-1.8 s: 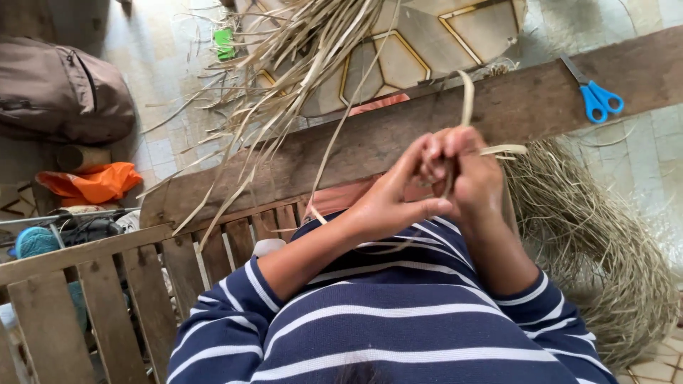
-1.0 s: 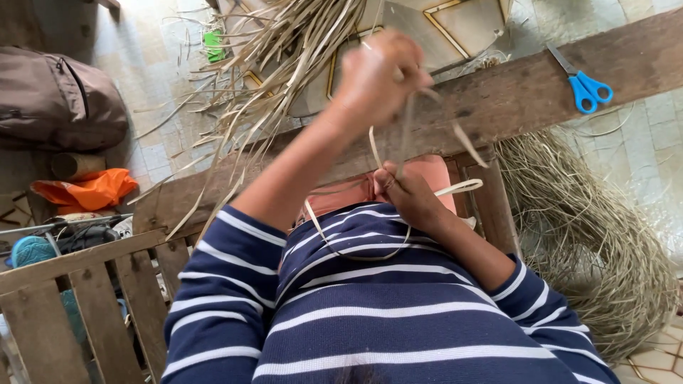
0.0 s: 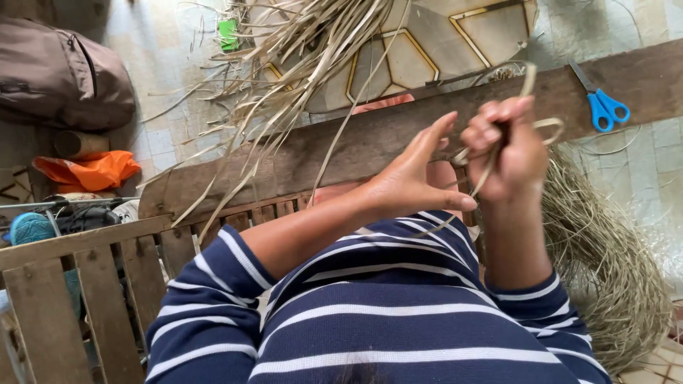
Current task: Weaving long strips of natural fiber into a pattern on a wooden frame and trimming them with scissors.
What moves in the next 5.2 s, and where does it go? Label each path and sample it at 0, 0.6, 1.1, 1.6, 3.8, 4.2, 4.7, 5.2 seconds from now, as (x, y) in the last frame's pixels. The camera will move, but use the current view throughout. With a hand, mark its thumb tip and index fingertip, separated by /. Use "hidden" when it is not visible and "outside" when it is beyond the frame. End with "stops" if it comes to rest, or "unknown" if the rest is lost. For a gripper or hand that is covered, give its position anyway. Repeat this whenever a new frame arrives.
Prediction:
pair of long dried fiber strips: (489, 165) (484, 167) (480, 168) (470, 184) (491, 204) (462, 168) (457, 173) (469, 217)
left hand: (470, 212)/(453, 115) (442, 212)/(441, 131) (389, 166)/(442, 114) (457, 233)/(448, 245) outside (448, 177)/(451, 169) (438, 173)/(436, 176) (453, 215)/(470, 209)
right hand: (530, 98)/(506, 117) (568, 104)/(558, 140) (595, 122)/(562, 155) (569, 142)/(540, 164) (515, 193)/(509, 191) (478, 164)/(469, 158) (463, 187)/(452, 187) (485, 202)/(470, 207)

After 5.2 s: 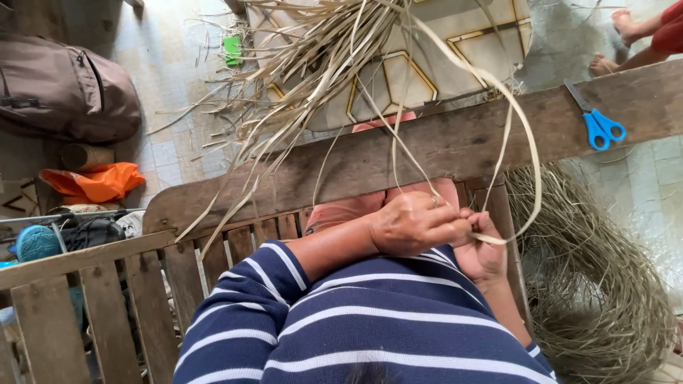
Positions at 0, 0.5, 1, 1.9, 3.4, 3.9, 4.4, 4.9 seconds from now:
pair of long dried fiber strips: (470, 231) (445, 206) (409, 170) (377, 126) (428, 170) (419, 188) (422, 178) (459, 218)
left hand: (452, 232)/(469, 226) (455, 219)/(452, 192) (399, 143)/(398, 154) (368, 119)/(361, 112) (370, 62)/(379, 74) (326, 39)/(333, 36) (289, 25)/(300, 7) (394, 143)/(415, 138)
right hand: (485, 215)/(470, 221) (444, 219)/(450, 219) (490, 278)/(487, 275) (620, 286)/(615, 261) (483, 251)/(485, 251) (497, 278)/(494, 276) (539, 308)/(535, 312) (473, 206)/(468, 203)

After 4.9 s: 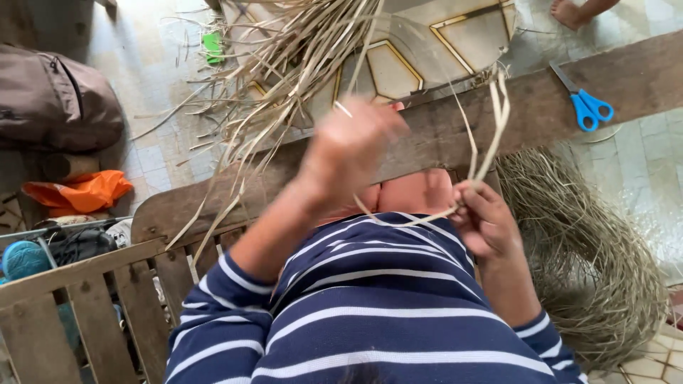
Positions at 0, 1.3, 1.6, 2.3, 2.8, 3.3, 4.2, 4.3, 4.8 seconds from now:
pair of long dried fiber strips: (454, 208) (431, 178) (427, 182) (431, 180) (431, 181) (437, 176) (432, 181) (434, 181) (443, 181)
left hand: (384, 136)/(405, 129) (425, 189)/(421, 181) (422, 188)/(418, 183) (422, 192)/(419, 185) (422, 165)/(425, 170) (397, 194)/(396, 189) (423, 188)/(422, 181) (422, 189)/(422, 183) (421, 190)/(421, 190)
right hand: (467, 194)/(462, 192) (435, 177)/(440, 181) (442, 172)/(444, 183) (433, 179)/(433, 188) (434, 195)/(428, 202) (457, 170)/(451, 172) (430, 186)/(435, 177) stops

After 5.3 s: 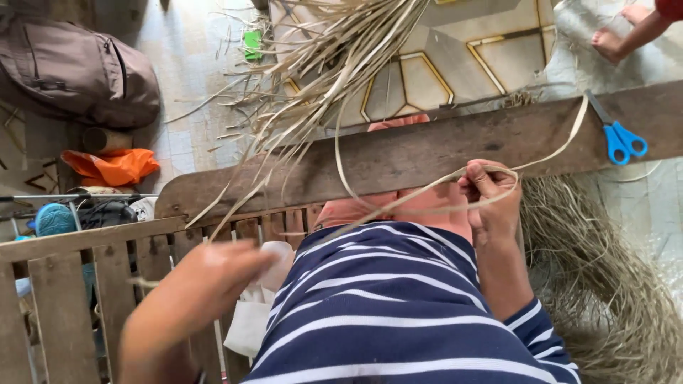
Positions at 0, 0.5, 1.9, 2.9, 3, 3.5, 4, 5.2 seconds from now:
pair of long dried fiber strips: (454, 175) (385, 194) (366, 221) (360, 210) (405, 183) (366, 211) (354, 195) (359, 179)
single long dried fiber strip: (338, 123) (338, 123) (338, 123) (338, 123) (338, 123) (363, 103) (333, 101) (366, 194)
left hand: (242, 275)/(270, 267) (358, 203)/(373, 193) (342, 242)/(347, 238) (345, 222)/(347, 224) (342, 214)/(347, 218) (338, 215)/(341, 219) (353, 204)/(352, 209) (359, 184)/(361, 189)
right hand: (470, 164)/(473, 163) (391, 188)/(395, 187) (368, 102)/(366, 102) (273, 174)/(277, 177) (277, 163)/(278, 160) (409, 28)/(402, 31) (400, 54)/(396, 58) (528, 220)/(523, 219)

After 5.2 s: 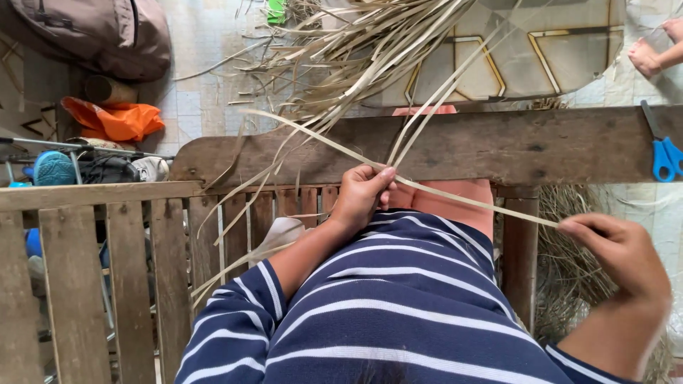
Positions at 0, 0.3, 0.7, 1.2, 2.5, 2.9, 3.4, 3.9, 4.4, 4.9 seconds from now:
pair of long dried fiber strips: (392, 164) (402, 170) (411, 177) (406, 172) (411, 176) (404, 172) (409, 175) (446, 202) (452, 190) (440, 187)
single long dried fiber strip: (406, 181) (410, 185) (396, 176) (415, 187) (390, 174) (384, 172) (391, 176) (425, 192) (421, 188) (421, 184)
left hand: (392, 170)/(392, 175) (403, 176)/(402, 183) (411, 181)/(410, 186) (404, 176)/(405, 180) (409, 182)/(412, 182) (402, 179)/(406, 176) (410, 184)/(411, 179) (438, 212)/(440, 206) (439, 201)/(442, 195) (436, 200)/(434, 194)
right hand: (564, 227)/(557, 225) (559, 231)/(564, 220) (422, 196)/(422, 191) (476, 216)/(475, 214) (447, 167)/(432, 171) (456, 206)/(455, 190) (481, 199)/(475, 195) (444, 209)/(442, 182) (437, 191)/(443, 182) (434, 193)/(438, 192)

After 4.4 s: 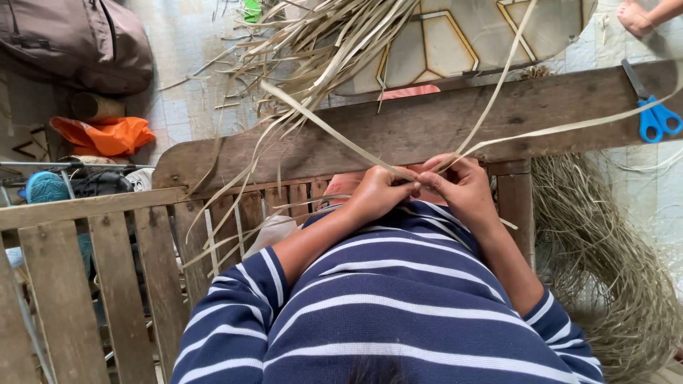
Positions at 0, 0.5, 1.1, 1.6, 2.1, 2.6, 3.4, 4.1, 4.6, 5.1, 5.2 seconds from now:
pair of long dried fiber strips: (432, 173) (420, 171) (418, 173) (420, 174) (420, 176) (423, 177) (419, 182) (412, 172) (407, 166) (408, 163) (404, 159)
single long dried fiber strip: (400, 174) (401, 170) (396, 167) (394, 168) (395, 171) (400, 171) (400, 177) (396, 167) (477, 158) (454, 150) (469, 153)
left hand: (422, 185)/(425, 179) (419, 185)/(418, 179) (414, 181)/(415, 175) (416, 178)/(417, 175) (419, 184)/(419, 179) (417, 187)/(417, 181) (415, 190)/(415, 186) (407, 176)/(407, 170) (403, 171)/(402, 162) (406, 170)/(404, 162) (402, 165)/(400, 157)
right hand: (415, 175)/(421, 166) (413, 177)/(417, 177) (412, 182)/(420, 182) (428, 192)/(429, 186) (426, 198)/(424, 188) (420, 182)/(421, 171) (412, 189)/(424, 183) (403, 182)/(415, 180) (487, 138)/(492, 142) (455, 147)/(461, 145) (476, 144)/(481, 145)

